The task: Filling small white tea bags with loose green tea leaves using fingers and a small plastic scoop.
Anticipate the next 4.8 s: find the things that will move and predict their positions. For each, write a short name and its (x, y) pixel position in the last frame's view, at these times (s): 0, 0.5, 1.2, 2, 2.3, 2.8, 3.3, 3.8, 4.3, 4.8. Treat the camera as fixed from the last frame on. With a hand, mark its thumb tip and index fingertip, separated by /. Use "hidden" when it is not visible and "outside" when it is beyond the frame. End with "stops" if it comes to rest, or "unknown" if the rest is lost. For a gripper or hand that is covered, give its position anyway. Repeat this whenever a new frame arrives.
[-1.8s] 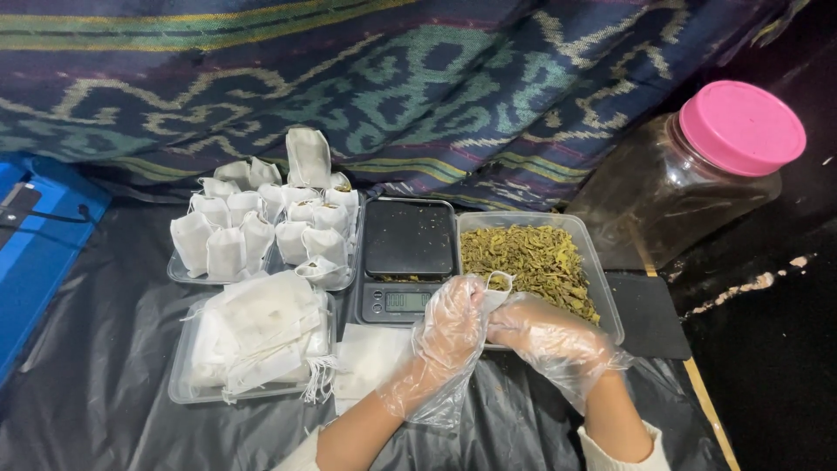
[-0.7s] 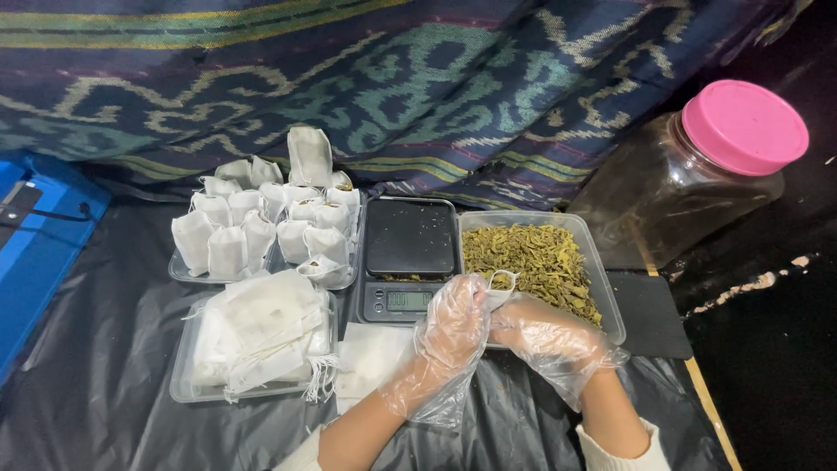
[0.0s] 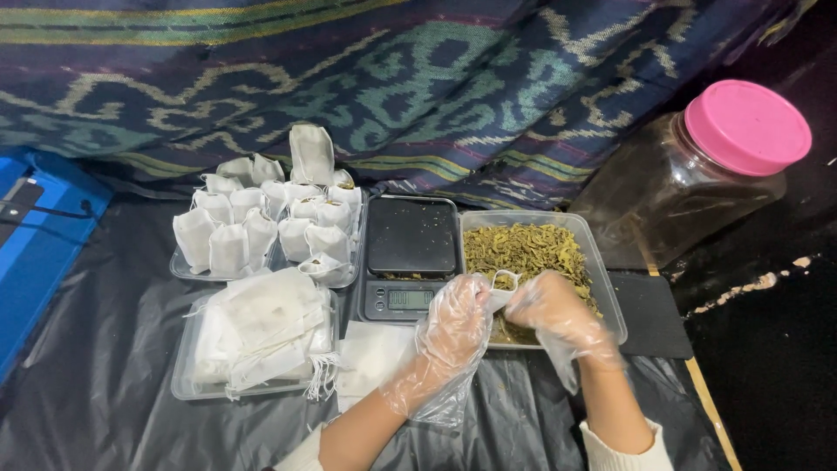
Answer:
right hand: (503, 313)/(502, 308) (508, 270)/(516, 260) (520, 272)/(508, 272) (510, 270)/(520, 263) (486, 299)/(486, 273) (483, 295)/(495, 276) (489, 300)/(494, 294) (490, 288)/(491, 290) (500, 282)/(487, 278) (524, 274)/(522, 293)

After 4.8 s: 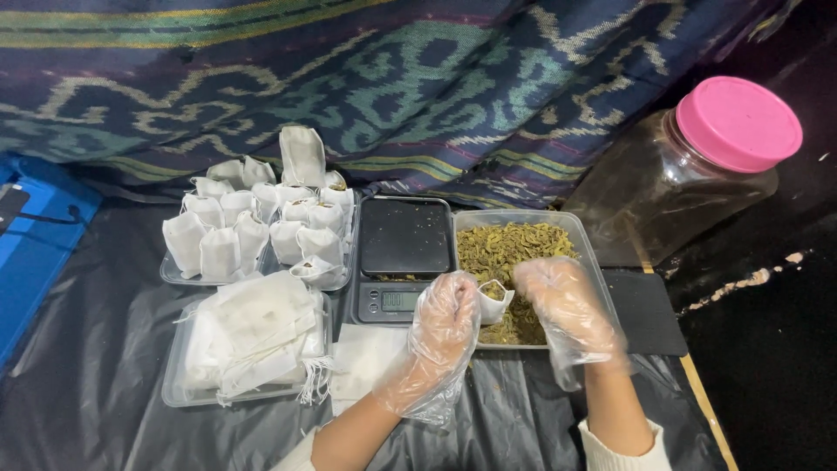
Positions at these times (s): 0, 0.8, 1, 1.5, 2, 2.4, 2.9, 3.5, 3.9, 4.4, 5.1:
right hand: (517, 275)/(514, 293) (491, 324)/(499, 336) (484, 331)/(488, 335) (461, 328)/(476, 336) (454, 326)/(474, 336) (490, 328)/(486, 323) (497, 264)/(504, 262) (519, 276)/(497, 279) (512, 272)/(496, 276) (505, 270)/(500, 273) (495, 276)/(495, 273)

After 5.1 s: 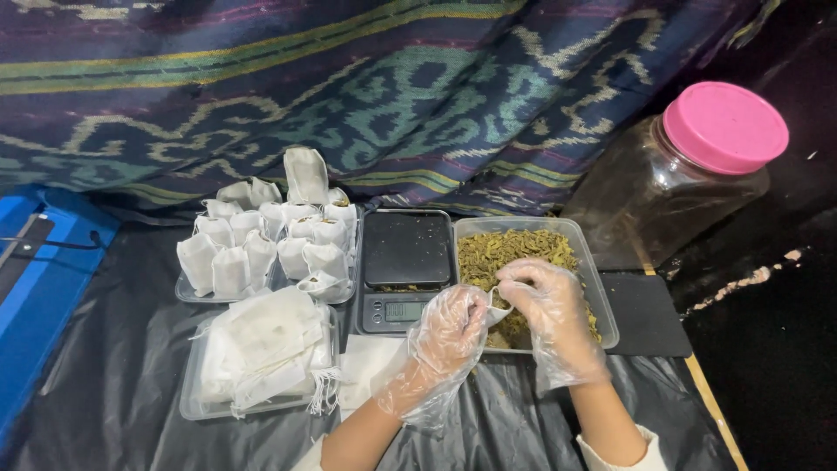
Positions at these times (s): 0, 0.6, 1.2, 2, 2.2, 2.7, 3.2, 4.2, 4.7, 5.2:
right hand: (495, 284)/(495, 281) (485, 301)/(484, 281) (523, 329)/(523, 334) (481, 338)/(489, 339) (493, 340)/(493, 342) (507, 287)/(514, 273) (508, 288)/(504, 292) (518, 300)/(500, 305) (506, 288)/(505, 288) (497, 297)/(492, 293)

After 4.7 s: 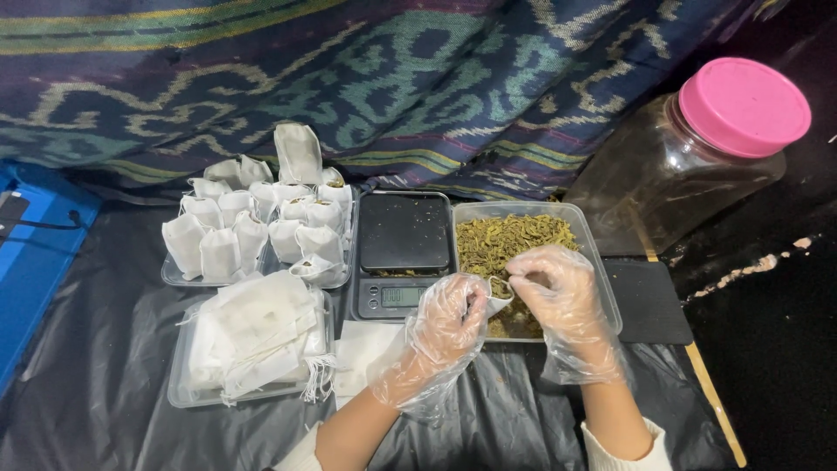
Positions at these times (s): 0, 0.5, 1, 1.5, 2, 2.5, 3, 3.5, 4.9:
left hand: (485, 294)/(483, 300) (484, 293)/(484, 298) (480, 293)/(483, 297) (484, 291)/(486, 293) (484, 292)/(481, 299) (473, 295)/(478, 303) (465, 286)/(481, 288) (455, 285)/(473, 290) (469, 289)/(478, 292)
right hand: (509, 275)/(509, 276) (500, 284)/(494, 280) (499, 283)/(503, 287) (502, 283)/(501, 279) (485, 303)/(492, 301) (486, 304)/(492, 303) (489, 304)/(491, 295) (530, 276)/(521, 292) (478, 332)/(485, 334)

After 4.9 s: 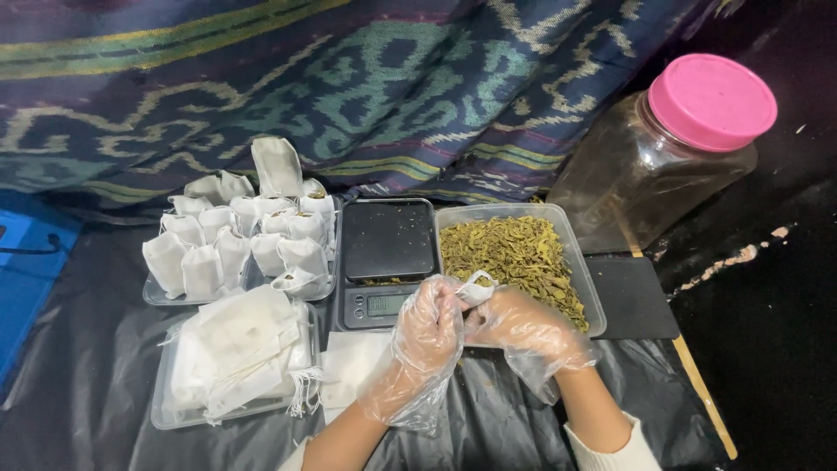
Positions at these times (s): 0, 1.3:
right hand: (462, 337)/(470, 338) (484, 282)/(483, 289)

